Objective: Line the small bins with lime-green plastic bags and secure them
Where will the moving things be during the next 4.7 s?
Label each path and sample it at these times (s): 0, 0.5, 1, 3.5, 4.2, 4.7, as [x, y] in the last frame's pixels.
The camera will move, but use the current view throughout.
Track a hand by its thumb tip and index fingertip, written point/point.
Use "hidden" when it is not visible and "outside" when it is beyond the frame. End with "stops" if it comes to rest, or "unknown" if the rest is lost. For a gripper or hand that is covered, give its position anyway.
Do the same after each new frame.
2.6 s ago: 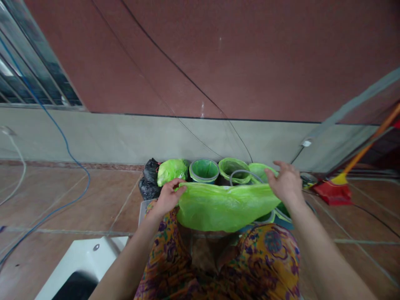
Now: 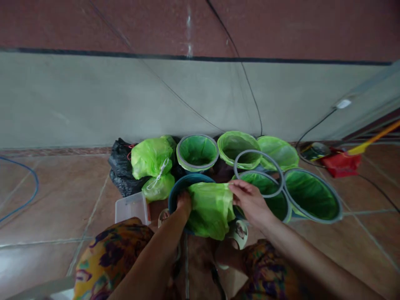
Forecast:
lime-green plastic bag: [210, 209] [208, 206] [210, 200] [201, 200] [199, 201] [197, 200]
right hand: [226, 185]/[225, 187] [231, 207]/[224, 194] [219, 199]/[219, 202] [217, 218]/[217, 220] [224, 210]/[223, 211] [223, 197]/[221, 199]

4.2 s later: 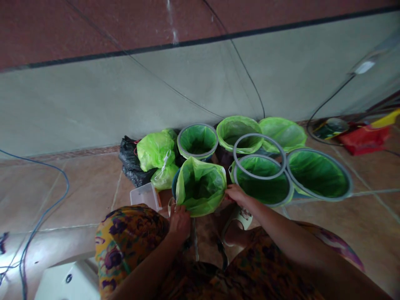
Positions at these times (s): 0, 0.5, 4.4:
left hand: [186, 217]/[189, 220] [179, 200]/[179, 204] [179, 188]/[175, 178]
right hand: [225, 194]/[223, 194] [224, 182]/[222, 184] unknown

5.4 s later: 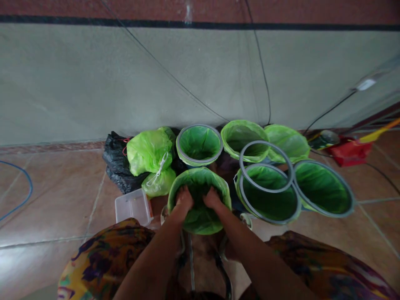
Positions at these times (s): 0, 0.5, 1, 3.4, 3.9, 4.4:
small dark teal bin: [199, 203] [199, 203] [199, 203] hidden [202, 213] [200, 211]
grey plastic rim ring: [266, 167] [266, 167] [266, 167] hidden [200, 199] [198, 199]
left hand: [192, 198]/[189, 186] [196, 216]/[197, 216] [200, 211]/[201, 210] unknown

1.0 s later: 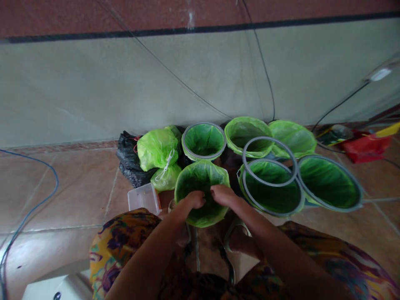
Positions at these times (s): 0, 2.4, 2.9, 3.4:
grey plastic rim ring: [269, 162] hidden [204, 192] [202, 191]

